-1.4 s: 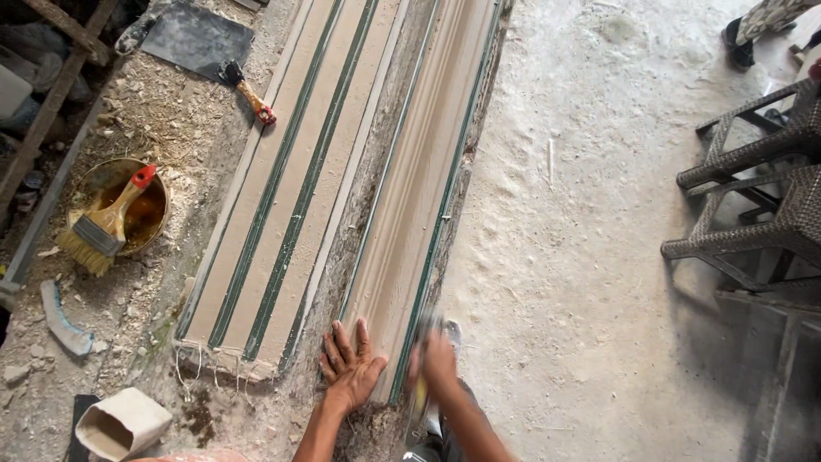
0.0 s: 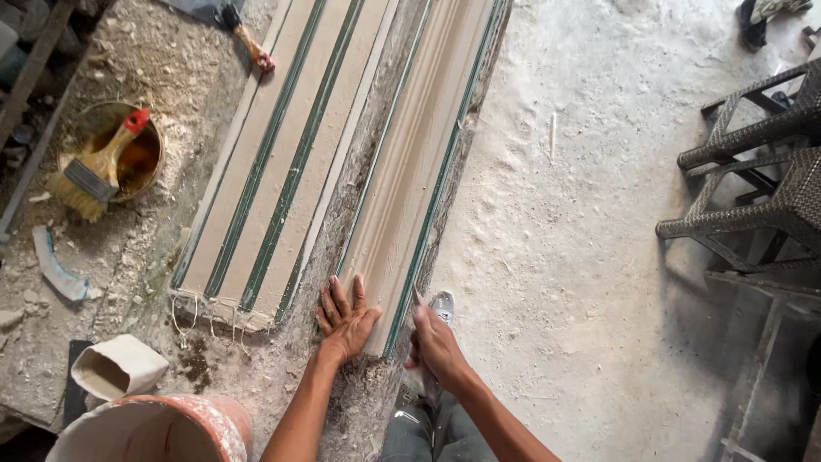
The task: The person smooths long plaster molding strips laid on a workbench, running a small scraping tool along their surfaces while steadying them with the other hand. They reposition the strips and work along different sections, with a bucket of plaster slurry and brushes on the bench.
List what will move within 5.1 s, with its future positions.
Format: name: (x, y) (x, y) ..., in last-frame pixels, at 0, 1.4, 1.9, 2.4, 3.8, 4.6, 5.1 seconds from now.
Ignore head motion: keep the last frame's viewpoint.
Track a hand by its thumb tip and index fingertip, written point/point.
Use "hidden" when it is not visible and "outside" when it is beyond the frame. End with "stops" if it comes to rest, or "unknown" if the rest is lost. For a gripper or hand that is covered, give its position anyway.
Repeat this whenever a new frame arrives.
small metal scraping knife with yellow handle: (419, 340) outside (452, 157) outside outside outside outside
left hand: (380, 307)/(353, 272) (416, 195)/(404, 172) (408, 182)/(396, 164) (464, 34)/(451, 15) (443, 26)/(433, 16) outside outside
right hand: (424, 312)/(411, 311) outside (449, 135)/(447, 148) outside outside outside outside

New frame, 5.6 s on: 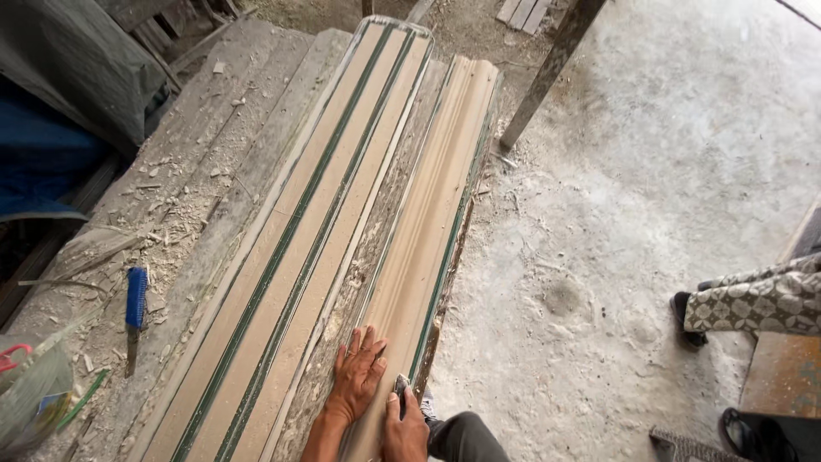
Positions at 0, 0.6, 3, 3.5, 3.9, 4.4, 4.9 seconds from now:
small metal scraping knife with yellow handle: (402, 403) (478, 156) (474, 213) (468, 237) (498, 144) (502, 135) (497, 151)
left hand: (382, 361)/(384, 341) (426, 236)/(419, 218) (446, 196)/(440, 181) (449, 193)/(443, 177) (450, 190)/(443, 176) (451, 183)/(443, 171) (447, 175)/(442, 168)
right hand: (398, 378)/(409, 365) (476, 122)/(472, 140) (483, 192)/(470, 203) (484, 206)/(469, 220) (503, 131)/(491, 140) (500, 122)/(493, 127) (496, 139)/(489, 145)

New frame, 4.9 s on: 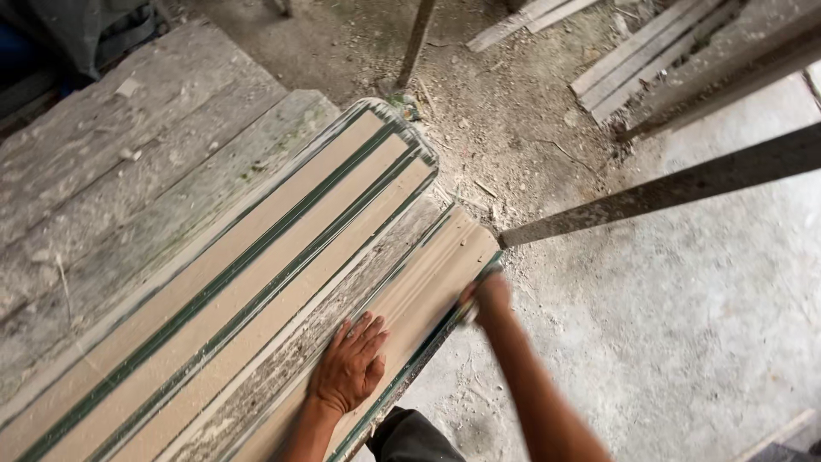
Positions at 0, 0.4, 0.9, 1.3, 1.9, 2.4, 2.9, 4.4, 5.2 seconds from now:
small metal scraping knife with yellow handle: (475, 302) (416, 354) (521, 301) (444, 290) (267, 460) (410, 271) (260, 444) outside outside
left hand: (380, 356)/(385, 333) (377, 349)/(377, 325) (379, 397)/(363, 378) (445, 351)/(423, 330) (296, 441)/outside (427, 317)/(381, 310) (273, 461)/outside outside outside
right hand: (481, 286)/(468, 292) (428, 316)/(425, 315) (476, 273)/(473, 264) (445, 302)/(424, 290) (290, 440)/(282, 445) (400, 285)/(394, 287) (248, 447)/(247, 442) outside outside

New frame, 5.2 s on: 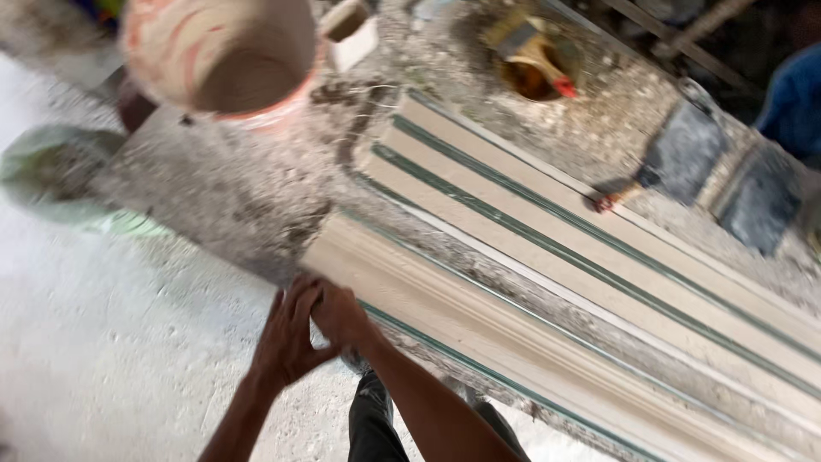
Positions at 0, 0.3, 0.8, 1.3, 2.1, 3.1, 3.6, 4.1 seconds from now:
small metal scraping knife with yellow handle: (336, 331) (446, 409) outside outside outside outside outside outside
left hand: (343, 348)/(321, 285) (454, 431)/(435, 365) outside/(587, 455) outside outside outside outside outside
right hand: (305, 292)/(307, 279) (427, 372)/(421, 352) outside/(569, 439) outside outside outside outside outside

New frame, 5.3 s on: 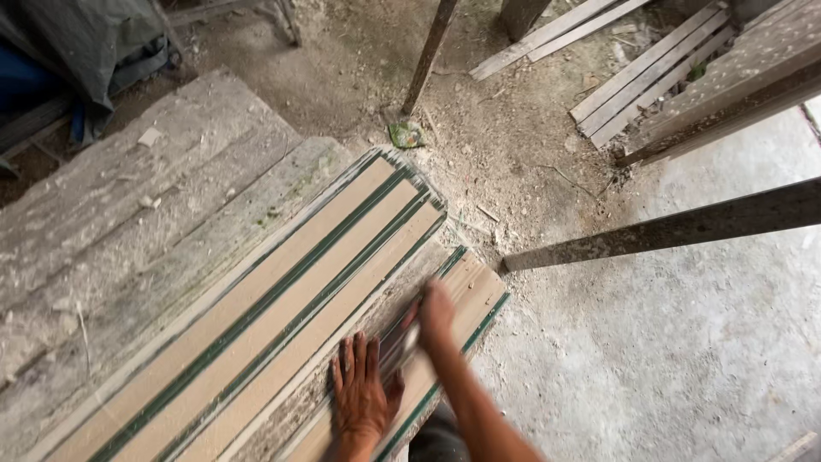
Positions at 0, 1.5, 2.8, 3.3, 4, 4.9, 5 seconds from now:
small metal scraping knife with yellow handle: (417, 323) (487, 230) (403, 250) (302, 351) (412, 228) (349, 304) (356, 298)
left hand: (401, 373)/(371, 334) (382, 352)/(356, 325) (445, 261)/(401, 254) (359, 333)/(295, 358) (455, 238)/(399, 230) (336, 349)/(281, 351) (344, 338)/(282, 344)
right hand: (432, 285)/(423, 292) (475, 196)/(473, 207) (419, 250)/(412, 256) (310, 360)/(293, 354) (417, 222)/(416, 221) (312, 318)/(313, 308) (321, 311)/(320, 299)

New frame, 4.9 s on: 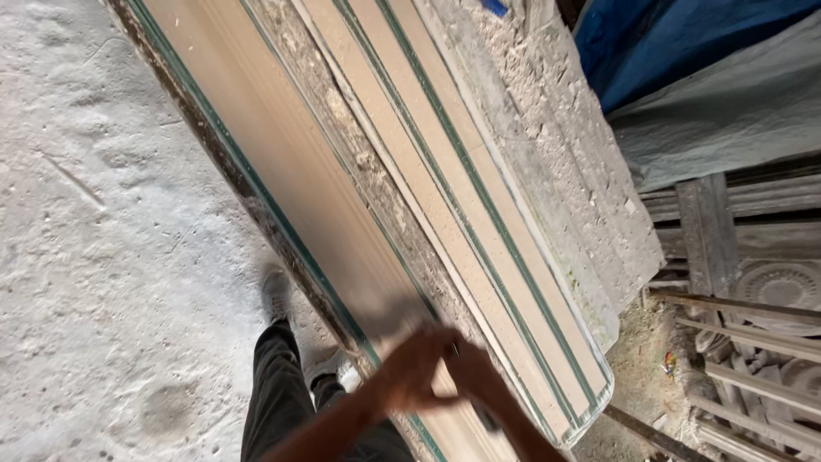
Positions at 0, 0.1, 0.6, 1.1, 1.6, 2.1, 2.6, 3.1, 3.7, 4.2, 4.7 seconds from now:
small metal scraping knife with yellow handle: (472, 390) (478, 399) (422, 290) (502, 434) (445, 333) (457, 340) (431, 268) (359, 140) (387, 226) (383, 189) (322, 107)
left hand: (461, 392)/(457, 331) (470, 401)/(463, 334) (416, 299)/(412, 238) (449, 382)/(449, 341) (392, 278)/(378, 244) (391, 276)/(378, 245) (332, 184)/(307, 154) (307, 152)/(270, 113) (301, 143)/(240, 75) (302, 149)/(241, 72) (307, 162)/(249, 89)
right hand: (440, 334)/(440, 329) (446, 343)/(447, 337) (402, 255)/(400, 269) (496, 442)/(495, 422) (450, 350)/(453, 348) (456, 354)/(458, 344) (425, 265)/(427, 259) (362, 159)/(366, 161) (394, 241)/(388, 204) (378, 191)/(381, 176) (326, 129)/(329, 104)

